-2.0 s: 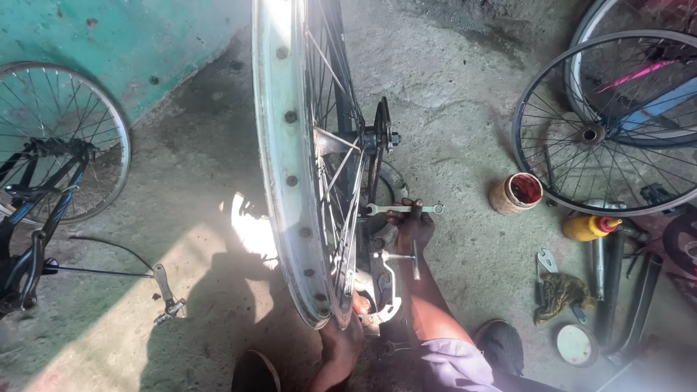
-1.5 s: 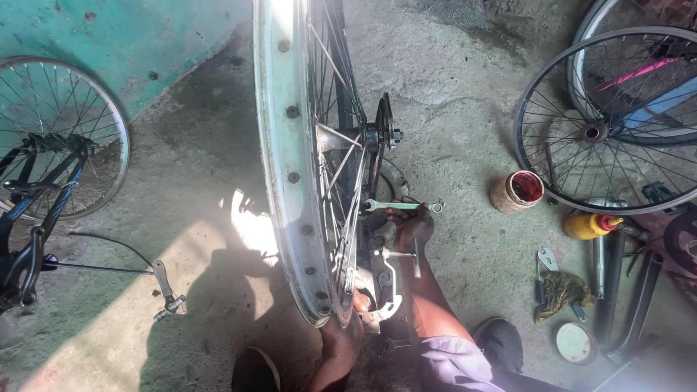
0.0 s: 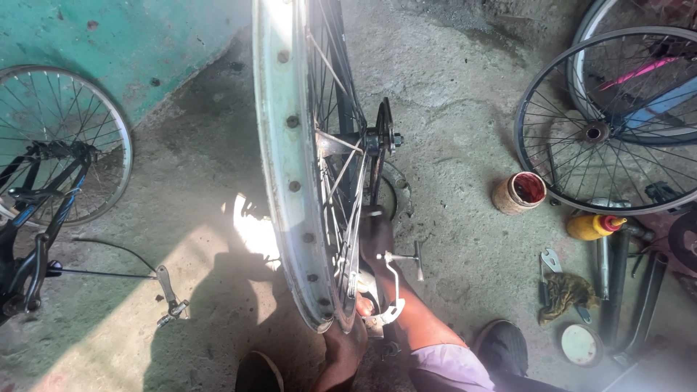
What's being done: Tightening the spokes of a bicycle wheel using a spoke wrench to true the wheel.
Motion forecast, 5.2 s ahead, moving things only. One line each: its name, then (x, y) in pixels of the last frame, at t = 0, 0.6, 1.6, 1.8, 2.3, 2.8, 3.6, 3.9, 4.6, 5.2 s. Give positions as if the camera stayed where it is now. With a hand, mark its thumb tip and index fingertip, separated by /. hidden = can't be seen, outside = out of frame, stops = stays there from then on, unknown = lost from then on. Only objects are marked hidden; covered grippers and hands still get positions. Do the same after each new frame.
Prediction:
silver spoked bicycle wheel: (310, 155) (313, 155) (309, 157) (311, 157) (310, 157) (320, 161) (319, 162) (324, 161) (327, 162) (320, 159)
small silver combination wrench: (372, 212) (408, 209) (366, 213) (387, 217) (392, 205) (375, 221) (380, 219) (374, 222) (401, 212) (397, 216)
left hand: (330, 299)/(355, 297) (346, 304)/(359, 304) (340, 300)/(358, 313) (353, 300)/(364, 309) (352, 310)/(357, 299) (340, 321)/(344, 309) (340, 323)/(345, 312) (346, 319)/(349, 307) (365, 322)/(351, 310) (349, 326)/(347, 313)
right hand: (364, 215)/(362, 211) (431, 205)/(413, 199) (362, 219)/(356, 212) (397, 211)/(387, 211) (382, 208)/(378, 212) (369, 226)/(364, 215) (368, 225)/(366, 217) (366, 221)/(364, 217) (398, 211)/(399, 212) (427, 206)/(408, 210)

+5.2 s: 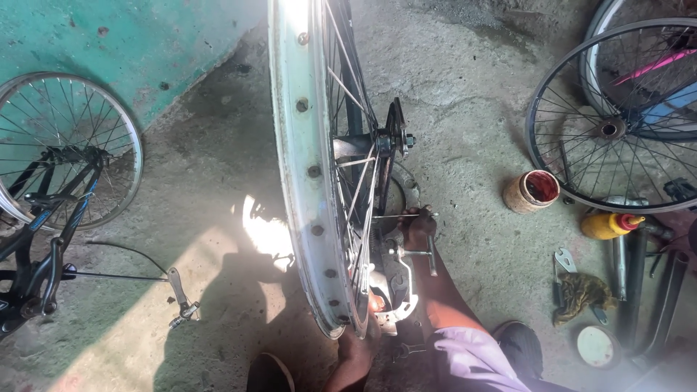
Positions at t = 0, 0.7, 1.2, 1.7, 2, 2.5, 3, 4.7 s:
small silver combination wrench: (403, 216) (384, 201) (404, 217) (397, 214) (400, 212) (403, 210) (408, 207) (413, 216)
left hand: (356, 326)/(353, 313) (366, 320)/(357, 308) (357, 322)/(356, 310) (368, 318)/(356, 314) (365, 319)/(360, 303) (361, 320)/(357, 309) (346, 319)/(350, 308) (363, 319)/(357, 311)
right hand: (433, 205)/(414, 210) (389, 202)/(382, 201) (425, 209)/(415, 212) (402, 208)/(395, 209) (384, 211)/(380, 206) (371, 218)/(366, 208) (427, 198)/(417, 200) (438, 208)/(423, 210)

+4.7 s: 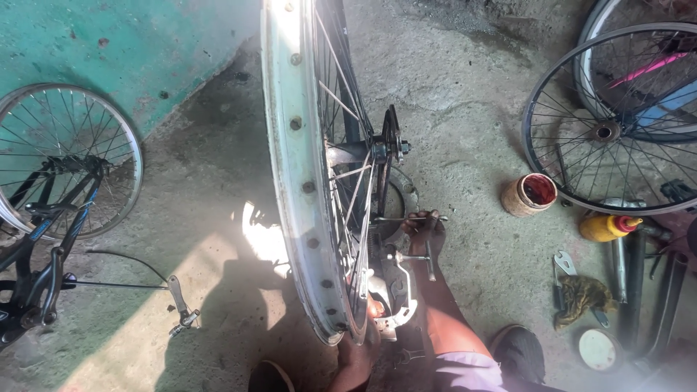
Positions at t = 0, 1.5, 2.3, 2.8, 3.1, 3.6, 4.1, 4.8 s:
silver spoked bicycle wheel: (319, 166) (324, 166) (325, 145) (379, 122) (379, 122) (360, 130) (336, 153) (336, 153)
small silver combination wrench: (412, 219) (408, 211) (433, 241) hidden hidden hidden hidden hidden
left hand: (363, 323)/(358, 315) (365, 312)/(356, 294) (355, 295)/(353, 282) (359, 273)/(373, 278) (378, 260)/(384, 259) (349, 322)/(338, 297) (295, 233)/(300, 224) (326, 270)/(322, 262)
right hand: (436, 211)/(422, 213) (419, 198)/(408, 204) (444, 236)/(426, 243) (465, 278)/(436, 283) (428, 331)/(431, 321) (431, 232)/(416, 225) (497, 165)/(410, 177) (509, 143)/(484, 161)

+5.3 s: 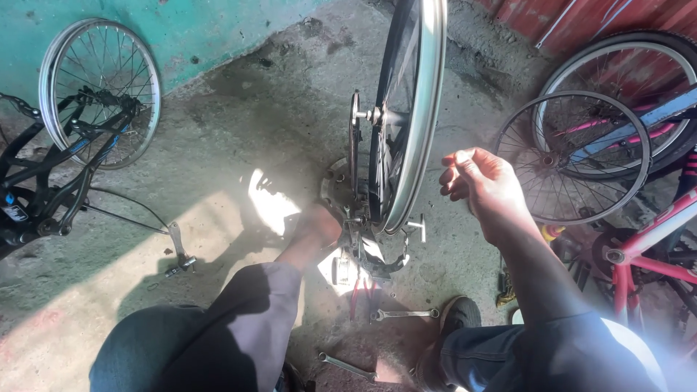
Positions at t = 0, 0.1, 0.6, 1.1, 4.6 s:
silver spoked bicycle wheel: (408, 114) (408, 114) (408, 114) (408, 114) (423, 135)
metal wheel truing stand: (359, 207) (359, 207) (359, 207) (359, 207) (375, 234)
left hand: (327, 220)/(328, 226) (322, 209)/(319, 215) (332, 216)/(331, 222) (343, 218)/(339, 200) (349, 167)/(351, 159)
right hand: (458, 152)/(447, 161) (452, 156)/(442, 164) (438, 165)/(431, 178) (425, 170)/(423, 182) (450, 184)/(432, 178)

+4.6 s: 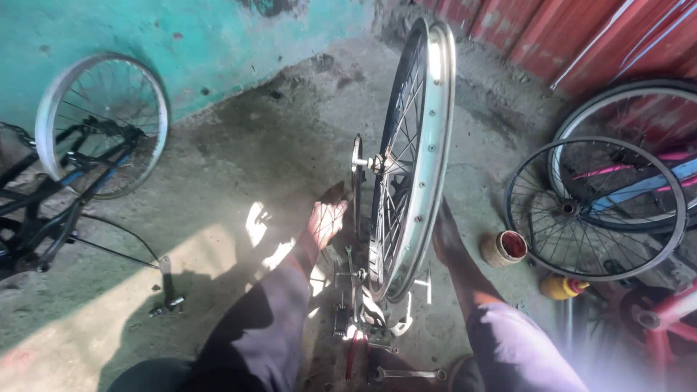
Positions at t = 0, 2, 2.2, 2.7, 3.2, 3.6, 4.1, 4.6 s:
silver spoked bicycle wheel: (412, 163) (407, 166) (407, 164) (404, 194) (404, 194) (397, 177) stops
metal wheel truing stand: (362, 261) (356, 254) (361, 258) (356, 303) (356, 303) (346, 269) (350, 266) (352, 261)
left hand: (338, 191)/(341, 183) (354, 192)/(341, 186) (353, 197)/(339, 195) outside/(381, 365) (326, 237)/(337, 241) (357, 249)/(353, 252) (347, 289)/(336, 269) (347, 288)/(330, 271)
right hand: (435, 216)/(419, 207) (416, 252)/(415, 251) (399, 236)/(397, 243) (417, 365)/(374, 375) (471, 239)/(452, 257) (415, 227)/(405, 242) (403, 236)/(407, 243) (394, 235)/(402, 240)

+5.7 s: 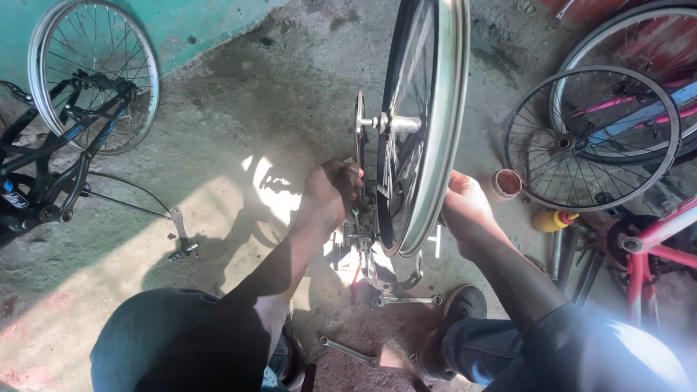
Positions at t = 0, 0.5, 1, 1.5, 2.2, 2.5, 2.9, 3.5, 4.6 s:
silver spoked bicycle wheel: (423, 125) (422, 130) (423, 123) (431, 141) (423, 127) (434, 131) (420, 132) (427, 135) (427, 138)
metal wheel truing stand: (365, 212) (368, 216) (362, 216) (370, 228) (366, 216) (376, 227) (368, 222) stops
left hand: (350, 165)/(359, 174) (359, 159)/(354, 179) (348, 113)/(371, 125) (354, 123)/(363, 133) (348, 142)/(334, 139) (354, 135)/(360, 148) (355, 215)/(351, 217) (351, 239)/(351, 249) (368, 244)/(353, 240)
right hand: (420, 170)/(414, 186) (443, 186)/(445, 199) (455, 180)/(447, 192) (474, 203)/(462, 209) (459, 194)/(438, 190) (457, 209)/(429, 197) (509, 187)/(491, 192) (442, 176)/(430, 188) (427, 183)/(421, 202)

